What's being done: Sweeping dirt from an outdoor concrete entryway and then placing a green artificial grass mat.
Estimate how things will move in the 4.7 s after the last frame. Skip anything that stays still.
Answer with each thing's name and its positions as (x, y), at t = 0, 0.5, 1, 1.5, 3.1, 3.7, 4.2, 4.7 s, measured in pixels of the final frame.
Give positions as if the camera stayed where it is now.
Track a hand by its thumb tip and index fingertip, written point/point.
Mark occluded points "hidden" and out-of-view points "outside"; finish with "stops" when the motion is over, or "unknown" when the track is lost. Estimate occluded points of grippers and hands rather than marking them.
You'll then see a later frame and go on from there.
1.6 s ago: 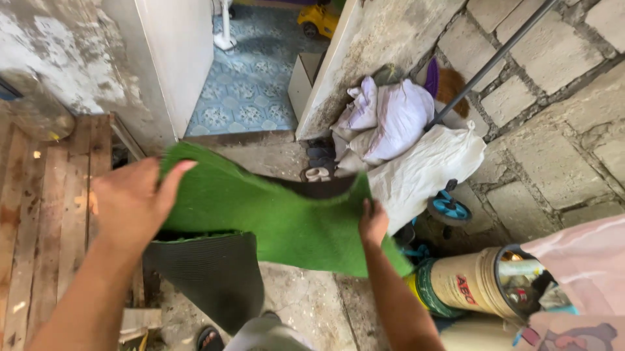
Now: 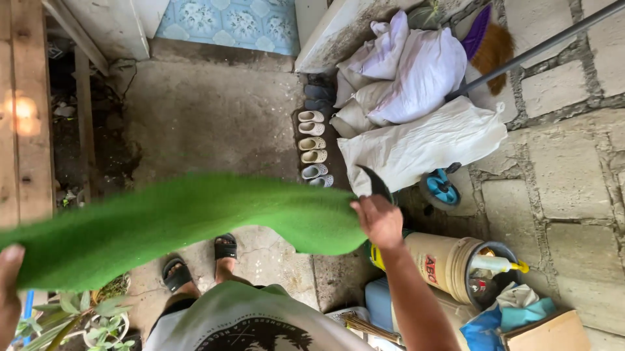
green artificial grass mat: (195, 219) (189, 247) (182, 201) (163, 214) (201, 124) (201, 132) stops
right hand: (354, 203)/(364, 206) (347, 212)/(355, 205) (310, 152)/(320, 152) (308, 164)/(317, 164) (234, 82)/(237, 67) (273, 243)/(276, 239) (227, 211)/(231, 206) (233, 216)/(237, 213)

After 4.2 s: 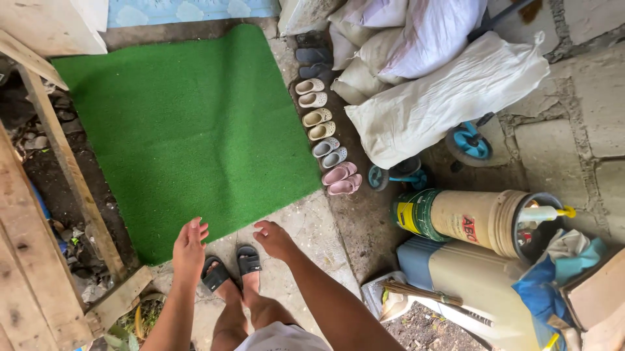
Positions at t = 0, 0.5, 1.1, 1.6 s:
left hand: (194, 224)/(199, 220) (219, 239)/(215, 235) (217, 171)/(212, 169) (254, 77)/(250, 77)
right hand: (255, 233)/(257, 225) (264, 238)/(266, 231) (263, 163)/(261, 158) (294, 82)/(292, 79)

